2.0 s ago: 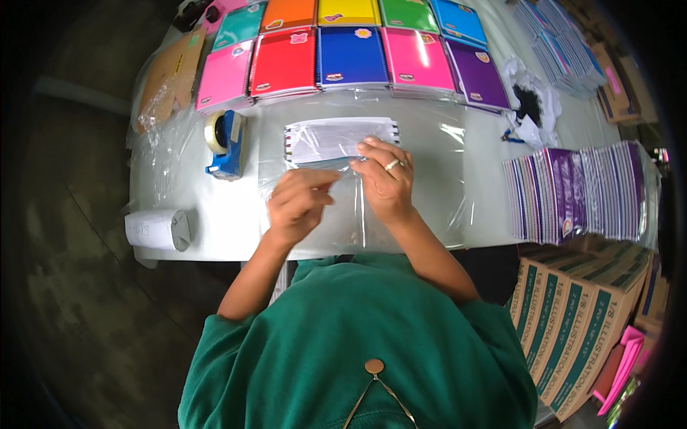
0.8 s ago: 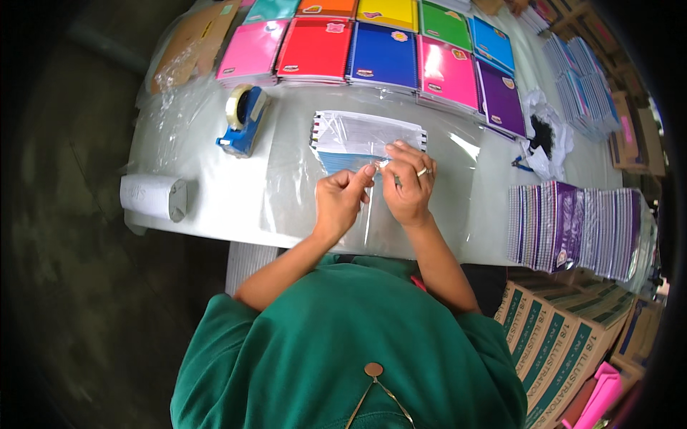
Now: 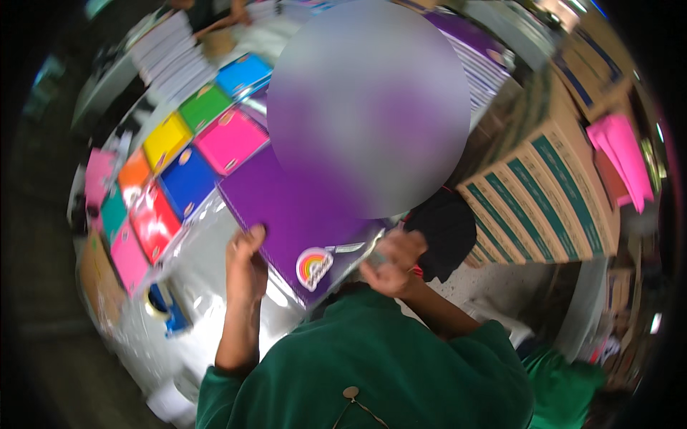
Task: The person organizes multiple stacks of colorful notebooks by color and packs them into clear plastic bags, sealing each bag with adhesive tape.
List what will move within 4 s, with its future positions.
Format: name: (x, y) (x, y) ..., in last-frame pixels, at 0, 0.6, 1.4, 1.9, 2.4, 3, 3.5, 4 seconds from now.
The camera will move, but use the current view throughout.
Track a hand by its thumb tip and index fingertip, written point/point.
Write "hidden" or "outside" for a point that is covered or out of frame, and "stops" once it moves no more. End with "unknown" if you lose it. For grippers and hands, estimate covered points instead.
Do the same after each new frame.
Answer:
plastic-wrapped notebook pack with purple cover: (306, 220) (484, 30) (474, 28) stops
clear plastic wrapping sheet: (215, 268) (215, 268) (215, 268) (245, 245) (291, 220) stops
purple spiral notebook: (283, 107) (283, 107) (283, 107) (283, 107) (296, 103) (274, 245) (263, 236) hidden
dark blue spiral notebook: (189, 180) (189, 180) (189, 180) (189, 180) (194, 182) (263, 260) stops
red spiral notebook: (153, 220) (153, 220) (153, 220) (153, 220) (153, 220) (153, 220) (164, 218) (264, 250)
left hand: (256, 225)/(268, 213) (478, 11)/(461, 22) (251, 318)/(221, 318) (233, 302)/(208, 301) (216, 168)/(194, 168) (218, 272)/(221, 255) (187, 251)/(174, 230) (164, 237)/(150, 237)
right hand: (367, 259)/(377, 260) (443, 298)/(457, 289) (326, 257)/(326, 230) (333, 217)/(335, 196) (299, 93)/(314, 82) (275, 227)/(262, 226) (249, 139)/(267, 111) (247, 144)/(261, 114)

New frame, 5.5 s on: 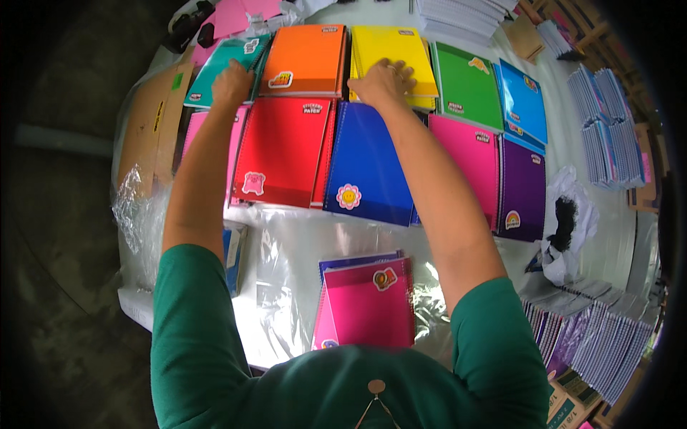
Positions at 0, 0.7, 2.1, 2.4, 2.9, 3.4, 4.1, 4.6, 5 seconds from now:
teal spiral notebook: (223, 71) hidden (375, 375) (375, 375) hidden hidden hidden hidden hidden
yellow spiral notebook: (392, 62) (402, 286) (398, 260) (398, 260) (398, 260) (398, 260) (394, 251) hidden hidden
orange spiral notebook: (305, 60) (305, 60) (354, 294) (366, 318) (366, 318) (366, 318) (345, 302) hidden hidden
green spiral notebook: (468, 85) (468, 85) (488, 79) (494, 254) (370, 315) (368, 322) (401, 344) hidden hidden
light blue spiral notebook: (523, 101) (523, 101) (523, 101) (523, 101) (523, 101) (553, 97) (357, 324) (366, 393) (370, 385)
left hand: (248, 71)/(233, 69) (296, 276)/(318, 260) (321, 325)/(288, 297) (305, 395)/(247, 380) (379, 323)/(383, 293) (374, 336)/(372, 305) (338, 304)/(327, 281) (338, 401)/(310, 322) (348, 393)/(320, 318)
right hand: (350, 78)/(388, 60) (442, 279)/(424, 277) (489, 93)/(499, 91) (471, 291)/(480, 254) (514, 165)/(518, 160) (548, 135)/(557, 129) (379, 311)/(397, 278) (381, 396)/(425, 351) (394, 406)/(427, 340)

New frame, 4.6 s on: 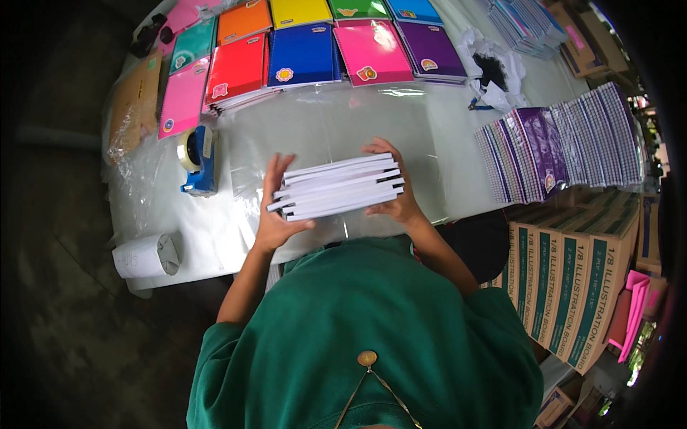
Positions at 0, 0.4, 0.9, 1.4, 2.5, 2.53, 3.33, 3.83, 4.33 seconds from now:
clear plastic wrapping sheet: (338, 131) (338, 131) (338, 131) (338, 131) (390, 154) (389, 154) (391, 156) (385, 155) (384, 150)
light blue spiral notebook: (341, 209) (346, 206) (342, 208) (325, 157) stops
left hand: (316, 231)/(271, 156) (325, 223)/(284, 165) (325, 220)/(311, 189) (305, 163)/(302, 178) (274, 153)/(281, 142) (271, 155)/(277, 146) (256, 165)/(253, 166) (250, 147)/(245, 143) (283, 174)/(278, 183)
right hand: (360, 214)/(379, 143) (378, 217)/(383, 147) (360, 211)/(376, 160) (343, 160)/(353, 174) (371, 67)/(362, 70) (373, 73)/(365, 74) (424, 149)/(430, 143) (424, 132)/(419, 135) (403, 152)/(409, 154)

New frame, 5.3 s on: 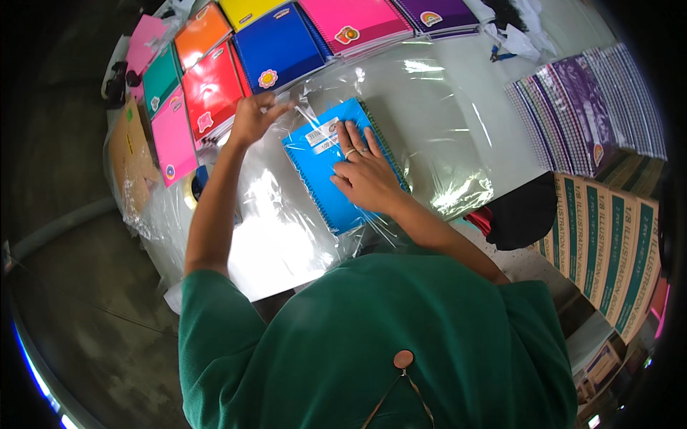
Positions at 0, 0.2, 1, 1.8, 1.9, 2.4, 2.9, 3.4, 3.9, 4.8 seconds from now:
clear plastic wrapping sheet: (343, 166) (347, 164) (341, 166) (346, 165) (350, 164) (347, 163) (350, 164) (341, 167) (328, 195) (323, 172)
light blue spiral notebook: (341, 166) (343, 166) (342, 165) (349, 160) (352, 161) (350, 159) (352, 161) (342, 164) (345, 211) (338, 192)
left hand: (287, 107)/(275, 112) (289, 51)/(268, 60) (335, 162)/(315, 134) (388, 238)/(388, 228) (364, 246)/(363, 239) (205, 228)/(215, 225) (261, 171)/(269, 171) (303, 152)/(294, 151) (263, 200)/(264, 161) (300, 192)/(251, 165)
right hand: (335, 178)/(345, 177) (337, 177)/(346, 177) (333, 175)/(337, 172) (352, 179)/(350, 182) (356, 179)/(350, 183) (353, 180)/(322, 136) (356, 180)/(317, 131) (357, 126)/(381, 85) (361, 147)/(349, 111) (337, 154)/(380, 95)

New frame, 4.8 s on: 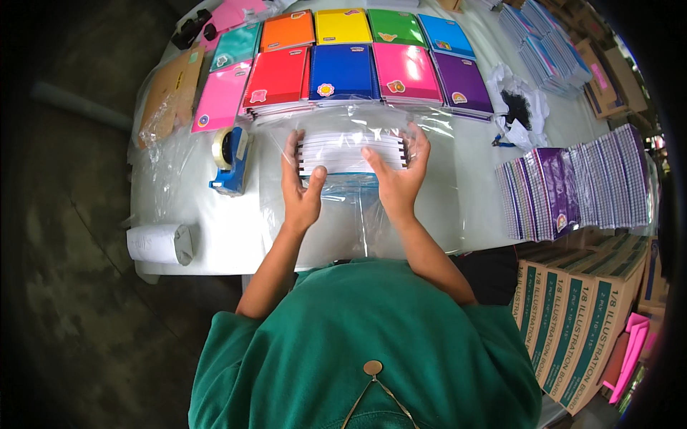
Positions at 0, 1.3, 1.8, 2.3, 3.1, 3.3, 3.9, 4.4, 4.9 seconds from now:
light blue spiral notebook: (350, 184) (330, 182) (340, 179) (339, 184) (336, 181) (333, 180) (339, 169) (354, 185) (346, 184)
left hand: (326, 167)/(295, 134) (337, 79)/(336, 61) (272, 175)/(275, 163) (225, 174)/(229, 178) (351, 189)/(352, 210) (348, 184)/(347, 209) (322, 192)/(327, 180) (212, 97)/(217, 97) (321, 181)/(287, 153)
right hand: (366, 151)/(409, 126) (354, 176)/(347, 153) (365, 176)/(362, 180) (366, 175)/(366, 185) (365, 177)/(359, 176) (366, 186)/(351, 160) (383, 176)/(394, 121) (435, 118)/(423, 113) (362, 152)/(416, 123)

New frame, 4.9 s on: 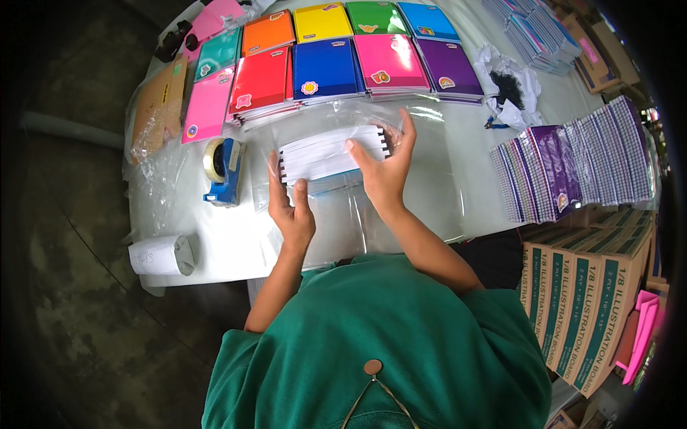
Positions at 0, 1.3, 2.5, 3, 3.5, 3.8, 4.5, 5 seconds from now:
clear plastic wrapping sheet: (333, 158) (328, 151) (330, 147) (330, 142) (337, 195) (406, 196) hidden hidden
light blue spiral notebook: (333, 182) (319, 176) (318, 174) (330, 168) hidden hidden hidden hidden
left hand: (308, 182)/(273, 156) (324, 114)/(322, 106) (208, 191)/(218, 198) (284, 151)/(301, 172) (293, 189)/(319, 194) (369, 175)/(378, 176) unknown
right hand: (347, 148)/(400, 112) (339, 171)/(325, 150) (347, 156)/(348, 161) (348, 159)/(345, 158) (361, 208)/(341, 193) (421, 251)/(419, 246) (500, 310)/(513, 309) (489, 277)/(501, 269)

